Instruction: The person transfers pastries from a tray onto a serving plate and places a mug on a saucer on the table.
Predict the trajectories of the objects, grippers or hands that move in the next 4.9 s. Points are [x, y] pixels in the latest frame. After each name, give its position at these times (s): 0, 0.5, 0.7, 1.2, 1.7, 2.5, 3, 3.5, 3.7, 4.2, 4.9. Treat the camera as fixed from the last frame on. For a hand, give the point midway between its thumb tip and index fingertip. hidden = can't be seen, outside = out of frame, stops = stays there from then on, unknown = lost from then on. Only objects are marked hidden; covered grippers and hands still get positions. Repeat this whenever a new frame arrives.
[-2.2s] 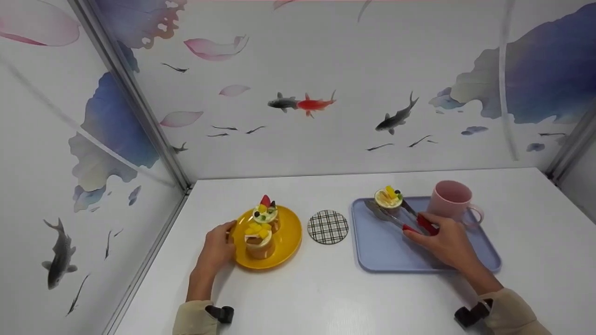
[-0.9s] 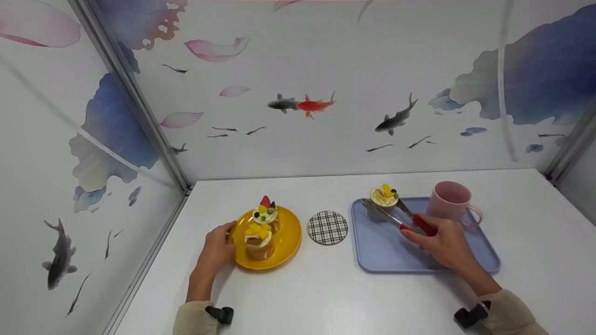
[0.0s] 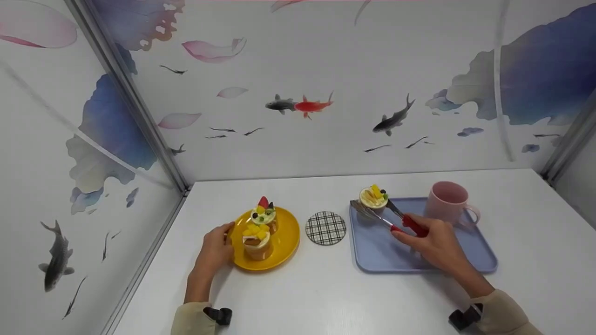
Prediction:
small cream cake with mango and blueberry: [373, 200] [367, 202] [362, 204] [352, 209] [339, 213] [318, 218] [307, 219] [296, 220] [293, 220] [282, 220] [276, 226]
metal tongs with red handles: [398, 223] [391, 225] [387, 227] [378, 231] [366, 234] [346, 238] [335, 239] [324, 240] [320, 240] [313, 240] [319, 245]
right hand: [401, 227] [394, 228] [390, 230] [382, 234] [370, 237] [350, 240] [339, 242] [325, 244] [323, 243] [316, 247] [323, 248]

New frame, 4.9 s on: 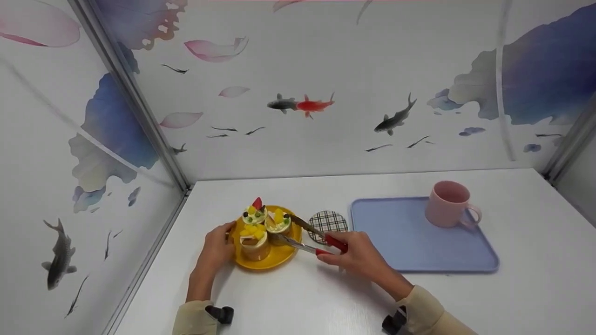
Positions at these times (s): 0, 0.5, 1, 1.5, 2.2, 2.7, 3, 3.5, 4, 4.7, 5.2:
metal tongs with red handles: [320, 244] [331, 242] [341, 238] [358, 239] [377, 247] [398, 257] [407, 263] [415, 271] [424, 284] stops
left hand: [239, 232] [239, 232] [239, 231] [239, 232] [239, 233] [239, 233] [240, 233] [240, 232] [240, 233] [238, 229] [244, 208]
right hand: [324, 247] [334, 247] [345, 241] [359, 242] [380, 248] [398, 259] [410, 267] [419, 275] [428, 290] [448, 251] [480, 218]

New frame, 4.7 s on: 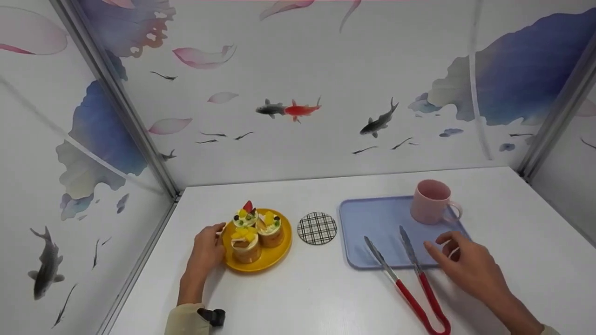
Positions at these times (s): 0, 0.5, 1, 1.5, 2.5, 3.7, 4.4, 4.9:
pink mug: [431, 202] [431, 202] [431, 202] [431, 202] [430, 201] [426, 199] [413, 195] [392, 194]
left hand: [229, 233] [235, 211] [274, 212] [312, 228] [319, 236] stops
right hand: [432, 245] [461, 213] [459, 201] [451, 206] [451, 213] [444, 211] [433, 207] [412, 205]

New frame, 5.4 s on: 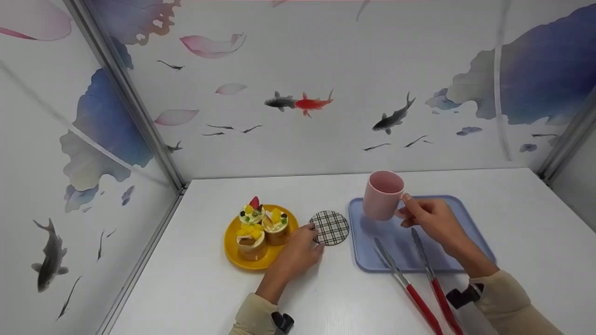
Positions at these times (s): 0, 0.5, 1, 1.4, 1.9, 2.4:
pink mug: [383, 195] [363, 198] [346, 201] [335, 203] [329, 208] [327, 210]
right hand: [404, 206] [383, 205] [365, 207] [355, 210] [348, 214] [346, 221]

